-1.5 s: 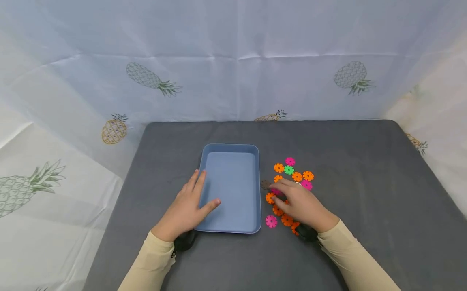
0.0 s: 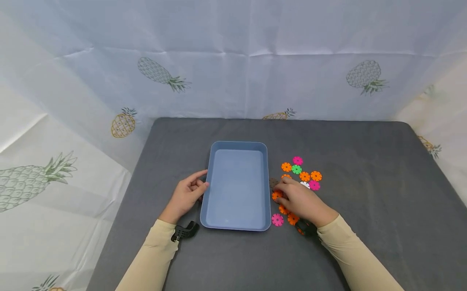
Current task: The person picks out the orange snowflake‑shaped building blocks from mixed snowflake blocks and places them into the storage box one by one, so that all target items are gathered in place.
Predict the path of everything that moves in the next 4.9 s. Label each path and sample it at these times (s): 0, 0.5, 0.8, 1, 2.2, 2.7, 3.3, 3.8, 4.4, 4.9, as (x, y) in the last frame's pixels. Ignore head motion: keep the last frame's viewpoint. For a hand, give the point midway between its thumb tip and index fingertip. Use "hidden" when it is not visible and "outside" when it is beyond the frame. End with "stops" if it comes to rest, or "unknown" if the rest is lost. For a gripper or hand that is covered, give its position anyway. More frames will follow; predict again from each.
orange snowflake block: (277, 196) (275, 197) (280, 182) (282, 175) (264, 156) (250, 150) (238, 152) (230, 154) (226, 155) (221, 155)
right hand: (276, 199) (276, 196) (282, 185) (282, 177) (267, 158) (253, 151) (240, 152) (233, 156) (229, 158) (227, 158)

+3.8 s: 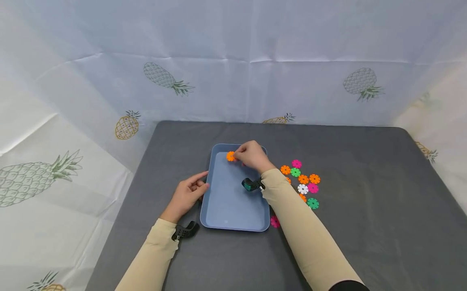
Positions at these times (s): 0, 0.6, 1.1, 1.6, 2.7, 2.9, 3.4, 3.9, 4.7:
orange snowflake block: (231, 156) (227, 158) (222, 158) stops
right hand: (234, 158) (230, 160) (228, 160) (226, 159) (232, 167) (234, 169) (245, 166) (255, 168) (277, 175)

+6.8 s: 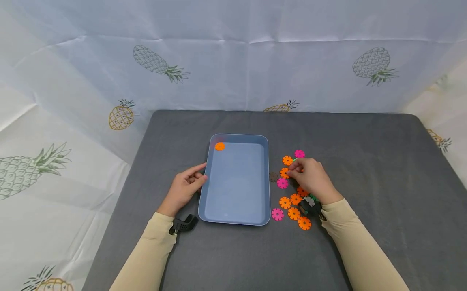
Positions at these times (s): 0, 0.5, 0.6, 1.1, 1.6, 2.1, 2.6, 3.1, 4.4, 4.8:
orange snowflake block: (285, 173) (283, 172) (283, 172) (283, 168) (274, 164) (261, 161) (248, 156) (237, 154) (224, 157) (220, 156)
right hand: (291, 174) (290, 173) (289, 172) (289, 168) (280, 164) (266, 160) (252, 155) (240, 153) (228, 156) (224, 156)

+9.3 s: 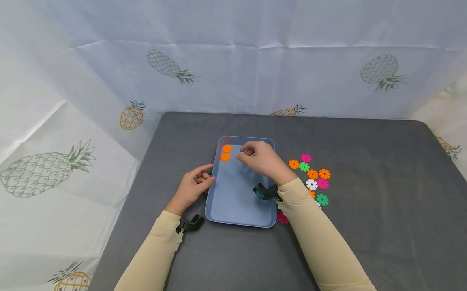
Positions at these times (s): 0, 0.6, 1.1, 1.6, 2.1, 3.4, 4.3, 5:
right hand: (237, 155) (246, 162) (257, 162) (270, 163) (281, 164) (294, 164) stops

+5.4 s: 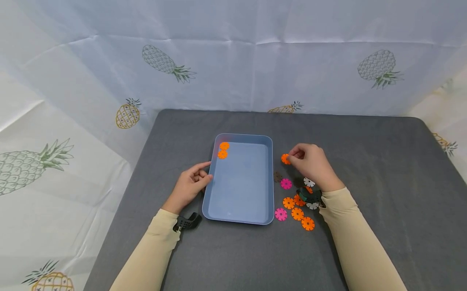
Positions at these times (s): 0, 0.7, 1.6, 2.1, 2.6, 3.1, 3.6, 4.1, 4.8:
orange snowflake block: (286, 159) (280, 157) (265, 156) (255, 158) (244, 158) (238, 157) (231, 160) (227, 161) (224, 163)
right hand: (292, 158) (286, 156) (269, 154) (258, 156) (246, 157) (239, 157) (233, 158) (229, 159) (226, 162)

